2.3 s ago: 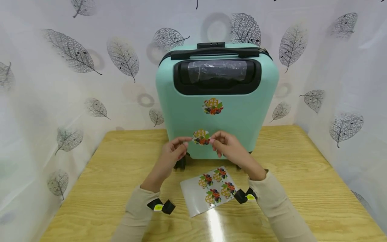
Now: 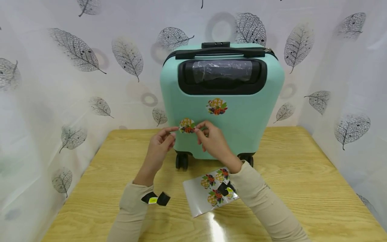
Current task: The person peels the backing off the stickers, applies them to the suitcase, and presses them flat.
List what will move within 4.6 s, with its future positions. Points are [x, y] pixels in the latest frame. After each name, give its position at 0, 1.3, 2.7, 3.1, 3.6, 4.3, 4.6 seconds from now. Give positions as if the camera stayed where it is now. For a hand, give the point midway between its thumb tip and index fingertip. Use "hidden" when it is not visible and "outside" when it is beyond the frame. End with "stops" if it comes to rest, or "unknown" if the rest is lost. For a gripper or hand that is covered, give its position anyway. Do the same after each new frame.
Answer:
left hand: [176, 132] [176, 133] [176, 133] [176, 134] [177, 134] [184, 129] [184, 129]

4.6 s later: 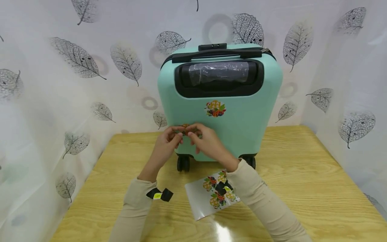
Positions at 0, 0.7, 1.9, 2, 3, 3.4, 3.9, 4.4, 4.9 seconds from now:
left hand: [183, 132] [185, 138] [181, 153] [180, 155] [187, 174] [191, 179] [194, 181] [196, 183] [201, 185]
right hand: [186, 132] [189, 140] [205, 153] [207, 155] [214, 172] [214, 176] [213, 179] [213, 181] [211, 182]

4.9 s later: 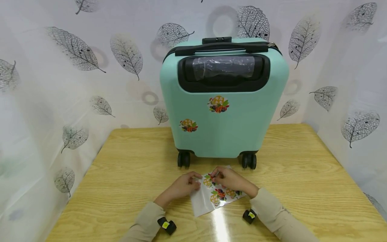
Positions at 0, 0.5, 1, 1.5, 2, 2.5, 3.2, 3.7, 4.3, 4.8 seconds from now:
round fruit sticker: [210, 180] [210, 180] [209, 180] [210, 181] [210, 182] [210, 182] [211, 182] [211, 182] [215, 181] [218, 180]
glossy white sticker sheet: [214, 190] [215, 190] [215, 191] [217, 191] [220, 191] stops
right hand: [212, 179] [211, 180] [211, 180] [207, 182] [206, 182] [207, 182] [208, 183] [210, 183] [217, 181] [222, 179]

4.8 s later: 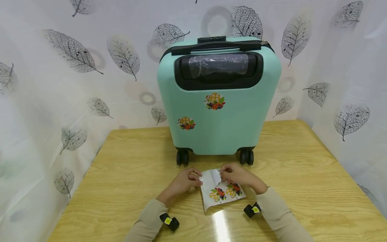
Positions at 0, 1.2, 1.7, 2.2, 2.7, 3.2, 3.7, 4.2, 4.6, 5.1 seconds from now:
round fruit sticker: [216, 177] [224, 168] [225, 165] [222, 161] [220, 158] stops
left hand: [202, 180] [199, 177] [210, 174] [217, 170] [218, 168] [216, 166] [214, 163] [211, 160] stops
right hand: [220, 175] [232, 167] [233, 165] [230, 161] [227, 159] [225, 161] stops

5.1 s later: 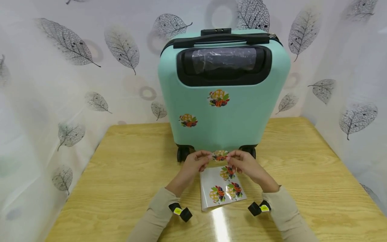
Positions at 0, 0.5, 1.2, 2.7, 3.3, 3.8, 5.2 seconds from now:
round fruit sticker: [220, 156] [221, 154] [219, 138] [216, 121] stops
left hand: [212, 156] [211, 155] [209, 143] [208, 128] stops
right hand: [227, 160] [227, 158] [227, 143] [223, 126] [224, 126] [224, 125] [222, 129]

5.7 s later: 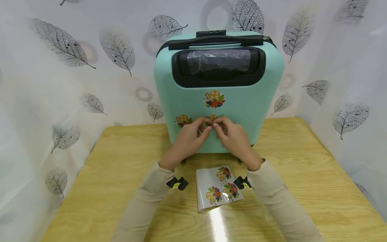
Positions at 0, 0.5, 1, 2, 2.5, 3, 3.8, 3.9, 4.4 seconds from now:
left hand: [212, 125] [212, 122] [210, 125] [209, 135] [202, 149] [193, 172] [200, 185] [200, 186] [205, 192]
right hand: [213, 125] [213, 122] [214, 125] [211, 136] [216, 148] [217, 171] [213, 190] [212, 192] [209, 198]

